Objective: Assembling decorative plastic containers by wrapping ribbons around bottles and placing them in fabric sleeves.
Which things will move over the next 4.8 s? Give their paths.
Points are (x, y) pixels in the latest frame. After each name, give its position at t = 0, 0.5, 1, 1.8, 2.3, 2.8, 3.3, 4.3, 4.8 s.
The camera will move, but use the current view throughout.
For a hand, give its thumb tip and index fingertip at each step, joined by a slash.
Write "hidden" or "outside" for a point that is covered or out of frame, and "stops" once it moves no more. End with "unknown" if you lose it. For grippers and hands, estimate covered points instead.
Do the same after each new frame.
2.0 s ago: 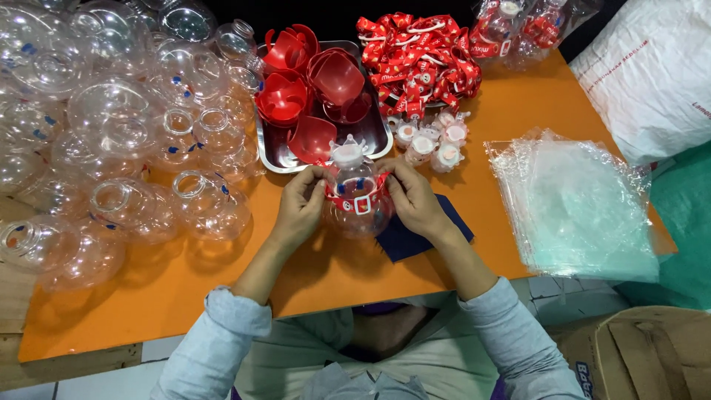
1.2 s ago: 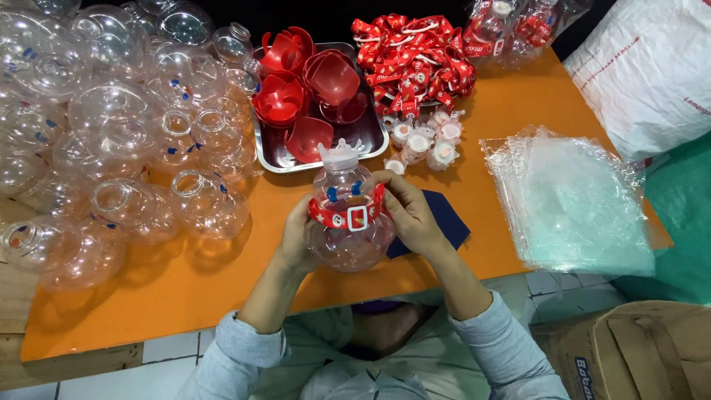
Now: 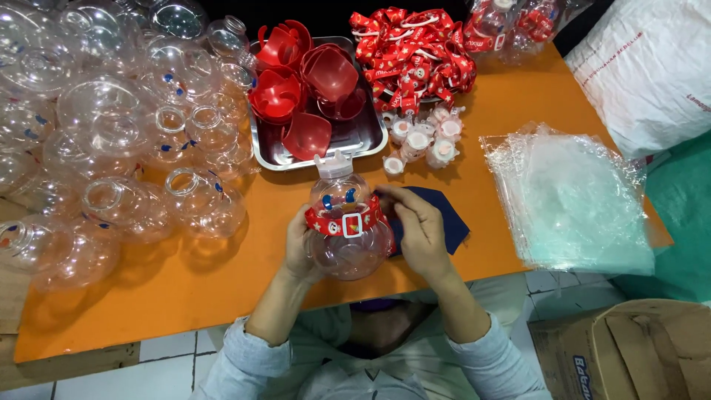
clear snowman bottle with red ribbon and white crown cap: (345, 223) (357, 229) (362, 235) (369, 231) (367, 207) (360, 198) (359, 198) (351, 198) (351, 199)
left hand: (316, 199)/(326, 207) (337, 202)/(351, 199) (334, 215)/(349, 218) (356, 210)/(354, 188) (368, 235)/(365, 181) (381, 225)/(355, 173) (377, 224)/(353, 176) (368, 219)/(345, 176) (368, 219)/(344, 179)
right hand: (400, 204)/(377, 186) (347, 259)/(363, 190) (349, 270)/(361, 195) (363, 258)/(365, 206) (348, 235)/(365, 175) (350, 228)/(374, 160) (347, 245)/(385, 164) (511, 198)/(544, 190) (543, 192)/(539, 191)

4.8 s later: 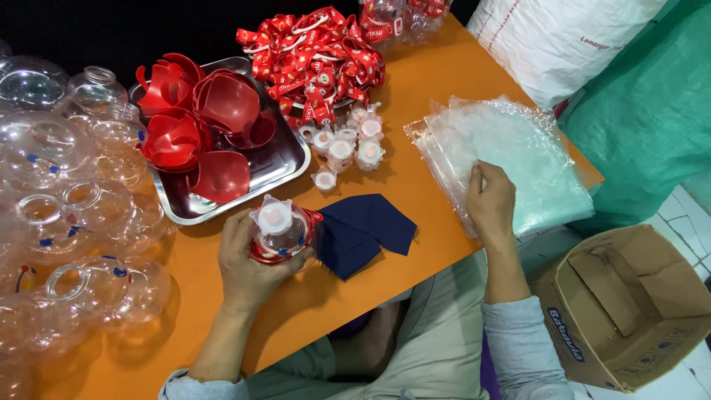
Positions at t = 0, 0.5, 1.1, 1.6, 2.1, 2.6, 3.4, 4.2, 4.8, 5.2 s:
clear snowman bottle with red ribbon and white crown cap: (282, 234) (284, 240) (259, 241) (223, 232) (193, 241) (323, 260) (377, 219) (388, 223) (395, 221) (401, 257)
clear plastic bag: (505, 167) (493, 154) (350, 204) (331, 260) (343, 300) (343, 316) (343, 316) (343, 292) (338, 291) (262, 278)
left hand: (307, 250)/(268, 216) (309, 255)/(274, 219) (285, 257)/(251, 217) (242, 244)/(213, 224) (204, 265)/(170, 244) (345, 301)/(296, 194) (289, 225)/(277, 200) (303, 238)/(303, 226) (307, 239)/(306, 237) (227, 193)/(233, 167)
right hand: (475, 169)/(472, 167) (468, 166)/(447, 162) (401, 180)/(377, 182) (375, 226)/(372, 208) (355, 238)/(368, 207) (342, 299)/(323, 231) (374, 253)/(372, 189) (381, 252)/(386, 185) (399, 244)/(396, 203) (406, 290)/(404, 216)

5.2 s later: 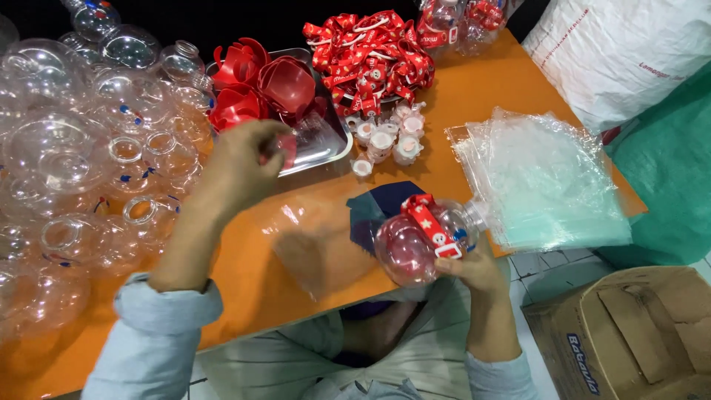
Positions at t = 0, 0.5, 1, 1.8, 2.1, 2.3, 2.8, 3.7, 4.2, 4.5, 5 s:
clear snowman bottle with red ribbon and white crown cap: (425, 238) (443, 265) (460, 256) (441, 251) (436, 252) (433, 249) (434, 248) (393, 276) (393, 293) (403, 289) (399, 256)
clear plastic bag: (311, 206) (344, 180) (320, 217) (314, 216) (313, 220) (312, 220) (312, 222) (313, 216) (316, 211) (319, 217) (290, 226)
left hand: (279, 157)/(288, 135) (349, 217)/(360, 220) (360, 285)/(351, 262) (352, 280)/(343, 271) (349, 279)/(343, 271) (343, 273)/(341, 269) (351, 305)/(345, 272) (338, 256)/(340, 254) (337, 247)/(346, 241) (346, 259)/(366, 250) (348, 242)/(318, 210)
right hand: (425, 268)/(434, 201) (445, 305)/(453, 218) (462, 292)/(473, 211) (444, 277)/(456, 210) (441, 277)/(450, 210) (441, 276)/(448, 208) (440, 274)/(448, 209) (405, 305)/(411, 233) (406, 331)/(408, 238) (417, 335)/(389, 248) (404, 291)/(395, 220)

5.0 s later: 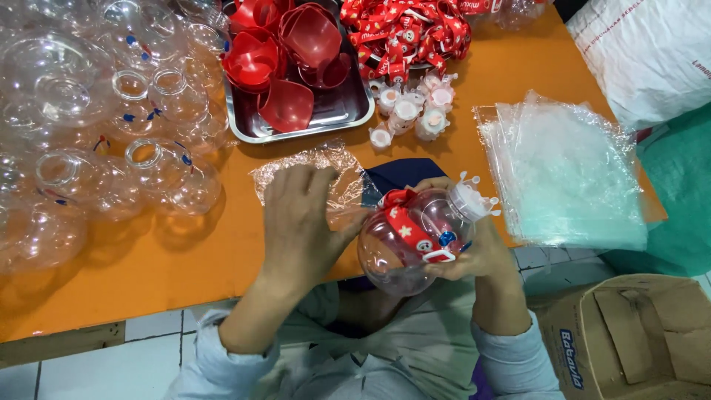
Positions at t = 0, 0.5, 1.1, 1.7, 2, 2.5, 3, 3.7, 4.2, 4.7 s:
clear snowman bottle with red ribbon and white crown cap: (417, 237) (413, 231) (398, 257) (392, 291) (401, 257) (405, 245) (406, 238) (409, 231) (420, 219) (424, 214)
clear plastic bag: (314, 191) (320, 187) (311, 192) (315, 202) (314, 214) (328, 203) (336, 184) (356, 163) (355, 141) (372, 120)
left hand: (363, 216)/(336, 178) (331, 235)/(303, 185) (333, 205)/(334, 181) (339, 197)/(334, 191) (349, 223)/(348, 210) (337, 242)/(337, 194) (349, 242)/(348, 225) (352, 230)/(348, 215) (369, 236)/(376, 218) (366, 218)/(364, 209)
right hand: (418, 273)/(417, 198) (411, 263)/(443, 193) (399, 308)/(402, 220) (413, 336)/(380, 251) (407, 298)/(413, 209) (395, 286)/(430, 210) (382, 269)/(432, 216) (382, 259)/(444, 213) (398, 247)/(462, 206) (396, 236)/(465, 200)

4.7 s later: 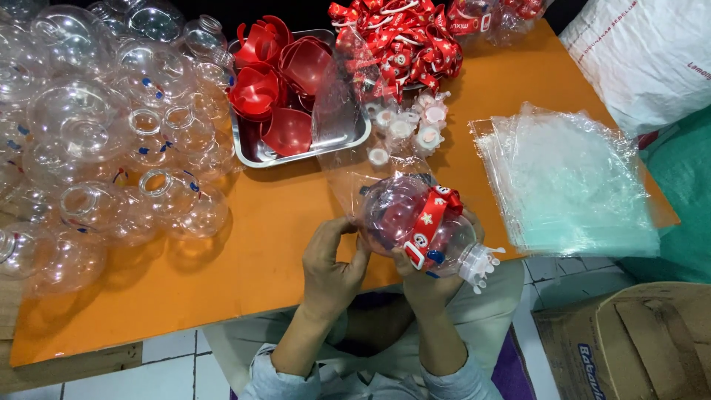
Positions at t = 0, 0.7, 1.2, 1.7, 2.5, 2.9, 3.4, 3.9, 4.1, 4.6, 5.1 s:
clear snowman bottle with red ribbon and white crown cap: (422, 226) (425, 222) (427, 232) (432, 235) (427, 230) (414, 230) (426, 220) (427, 214) (423, 213) (407, 208) (405, 204)
clear plastic bag: (364, 139) (393, 125) (403, 149) (377, 175) (353, 180) (340, 171) (362, 142) (365, 141) (355, 142) (332, 126) (335, 130)
left hand: (363, 232)/(361, 223) (365, 220)/(354, 199) (366, 216)/(364, 185) (338, 210)/(351, 207) (343, 209)/(350, 199) (342, 221)/(351, 220) (366, 231)/(369, 227) (385, 237)/(387, 230) (381, 238)/(381, 232) (371, 235)/(369, 230) (376, 238)/(375, 239)
right hand: (396, 249)/(462, 210) (405, 240)/(460, 207) (431, 258)/(440, 216) (459, 251)/(440, 210) (434, 243)/(446, 200) (384, 253)/(444, 206) (399, 229)/(465, 208) (399, 223)/(467, 207) (401, 232)/(458, 213) (387, 230)/(411, 217) (389, 239)/(418, 219)

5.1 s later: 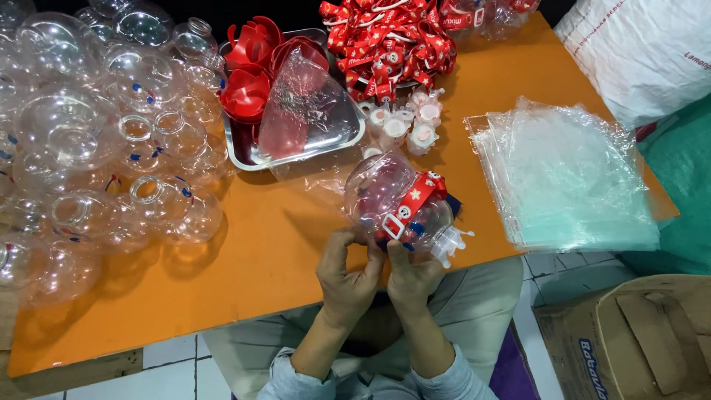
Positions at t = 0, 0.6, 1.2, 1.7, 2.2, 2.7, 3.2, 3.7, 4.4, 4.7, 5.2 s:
clear snowman bottle with red ribbon and white crown cap: (399, 206) (374, 216) (349, 241) (350, 247) (359, 249) (346, 222) (318, 210) (299, 207) (303, 203) stops
clear plastic bag: (324, 133) (328, 200) (313, 212) (302, 217) (299, 223) (307, 228) (303, 219) (298, 213) (309, 205) (311, 204) (304, 205)
left hand: (370, 241)/(368, 242) (382, 258)/(380, 248) (322, 237)/(304, 195) (331, 233)/(321, 239) (328, 232)/(319, 243) (372, 281)/(303, 170) (350, 233)/(309, 171) (332, 218)/(282, 179) (336, 222)/(268, 157) (336, 218)/(273, 156) (333, 232)/(272, 167)
right hand: (383, 242)/(412, 220) (377, 257)/(404, 199) (357, 286)/(356, 234) (351, 291)/(351, 231) (359, 288)/(354, 217) (355, 264)/(341, 180) (329, 251)/(319, 143) (344, 218)/(343, 205) (348, 193)/(344, 195) (344, 194)/(341, 179) (297, 221)/(309, 169)

